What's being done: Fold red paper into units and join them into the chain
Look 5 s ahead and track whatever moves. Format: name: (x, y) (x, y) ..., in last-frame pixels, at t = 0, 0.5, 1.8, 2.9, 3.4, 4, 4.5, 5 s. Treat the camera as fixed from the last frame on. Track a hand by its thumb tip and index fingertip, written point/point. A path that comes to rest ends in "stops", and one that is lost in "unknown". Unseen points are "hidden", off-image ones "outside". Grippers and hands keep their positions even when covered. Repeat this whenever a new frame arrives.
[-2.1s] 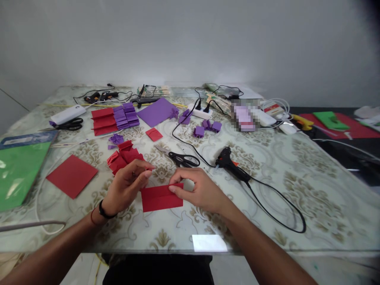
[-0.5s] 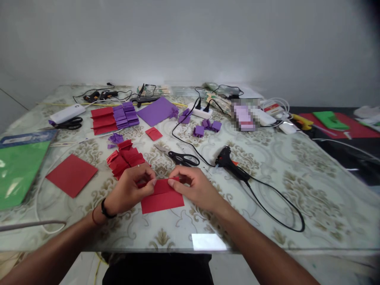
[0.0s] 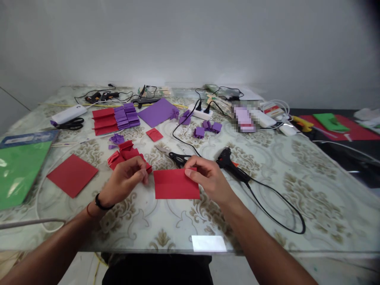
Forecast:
creased red paper sheet: (176, 184) (164, 178) (155, 168) (177, 164) (162, 169) (163, 180) (162, 176) (164, 175)
left hand: (149, 170)/(146, 176) (158, 178)/(158, 181) (155, 181)/(148, 190) (149, 170)/(146, 173) (157, 175)/(155, 182) (161, 176)/(157, 175) (161, 180)/(158, 171) (153, 174)/(151, 171)
right hand: (183, 169)/(186, 176) (170, 179)/(168, 178) (179, 178)/(181, 177) (174, 177)/(175, 176) (174, 170)/(179, 161) (168, 181)/(167, 164) (167, 180)/(165, 165) (175, 169)/(177, 160)

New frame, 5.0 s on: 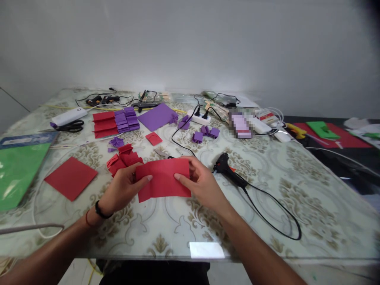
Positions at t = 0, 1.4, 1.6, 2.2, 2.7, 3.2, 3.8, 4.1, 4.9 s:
creased red paper sheet: (163, 179) (159, 198) (161, 206) (163, 202) (164, 205) (163, 204) (162, 204) (160, 204) (163, 189)
left hand: (152, 178)/(150, 175) (160, 186)/(160, 184) (162, 188)/(156, 195) (161, 187)/(157, 196) (162, 188)/(151, 199) (161, 186)/(150, 198) (160, 186)/(149, 199) (158, 183)/(144, 194) (161, 189)/(151, 200)
right hand: (174, 174)/(175, 164) (166, 186)/(166, 184) (166, 184)/(171, 194) (164, 182)/(173, 189) (165, 180)/(174, 189) (167, 177)/(168, 183) (168, 175)/(167, 181) (162, 182)/(166, 187) (166, 178)/(169, 184)

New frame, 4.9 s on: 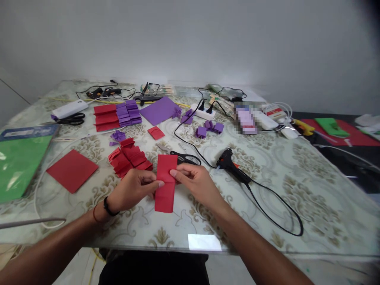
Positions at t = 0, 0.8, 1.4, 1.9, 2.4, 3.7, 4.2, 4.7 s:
creased red paper sheet: (166, 184) (162, 175) (163, 170) (160, 165) (160, 173) (167, 189) (169, 195) (167, 191)
left hand: (163, 183)/(153, 194) (162, 177)/(155, 186) (165, 183)/(151, 189) (165, 179)/(154, 186) (160, 174)/(148, 185) (166, 181)/(159, 195) (167, 188)/(153, 199) (166, 183)/(157, 193)
right hand: (169, 172)/(171, 179) (164, 180)/(171, 188) (161, 183)/(175, 191) (161, 183)/(169, 189) (162, 180)/(172, 190) (170, 171)/(175, 182) (175, 168)/(179, 181) (173, 170)/(175, 179)

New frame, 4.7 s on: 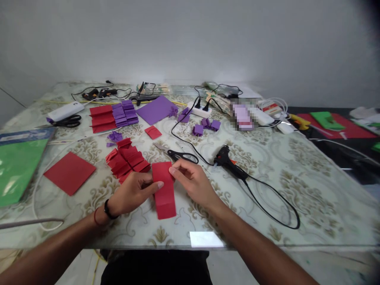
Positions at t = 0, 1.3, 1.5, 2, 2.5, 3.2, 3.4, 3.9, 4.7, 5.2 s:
creased red paper sheet: (164, 190) (156, 176) (160, 185) (161, 193) (162, 185) (162, 188) (162, 181) (162, 190) (162, 184) (165, 191)
left hand: (163, 182)/(154, 192) (138, 157)/(139, 163) (152, 170)/(151, 173) (158, 183)/(159, 185) (154, 177)/(154, 178) (157, 183)/(158, 186) (150, 175)/(150, 178) (154, 184)/(156, 187) (144, 179)/(147, 180) (164, 188)/(167, 188)
right hand: (170, 169)/(172, 177) (169, 173)/(168, 174) (170, 180)/(171, 182) (168, 186)/(168, 189) (173, 175)/(173, 173) (170, 184)/(169, 187) (178, 176)/(180, 178) (166, 184)/(167, 188) (179, 178)/(179, 181) (171, 186)/(171, 188)

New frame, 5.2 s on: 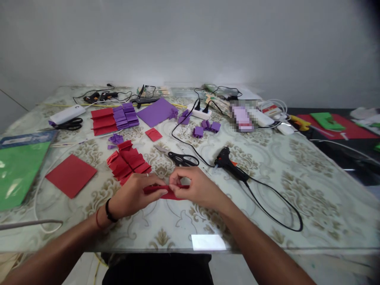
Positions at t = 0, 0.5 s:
creased red paper sheet: (166, 193) (158, 174)
left hand: (165, 190)/(167, 189) (153, 169)/(153, 173)
right hand: (172, 188)/(172, 190) (190, 158)/(190, 160)

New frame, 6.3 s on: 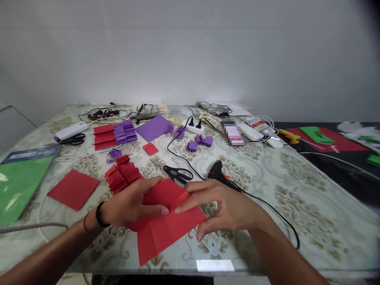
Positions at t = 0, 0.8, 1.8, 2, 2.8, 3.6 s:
creased red paper sheet: (165, 219) (168, 180) (173, 171) (170, 178) (167, 182) (174, 182)
left hand: (170, 209)/(171, 191) (156, 178)/(151, 177) (159, 199)/(151, 175) (160, 192)/(159, 189) (164, 191)/(163, 185) (167, 192)/(166, 185)
right hand: (194, 247)/(173, 215) (182, 192)/(177, 179) (185, 183)/(181, 178) (183, 184)/(180, 182) (177, 178)/(185, 166) (171, 184)/(169, 188)

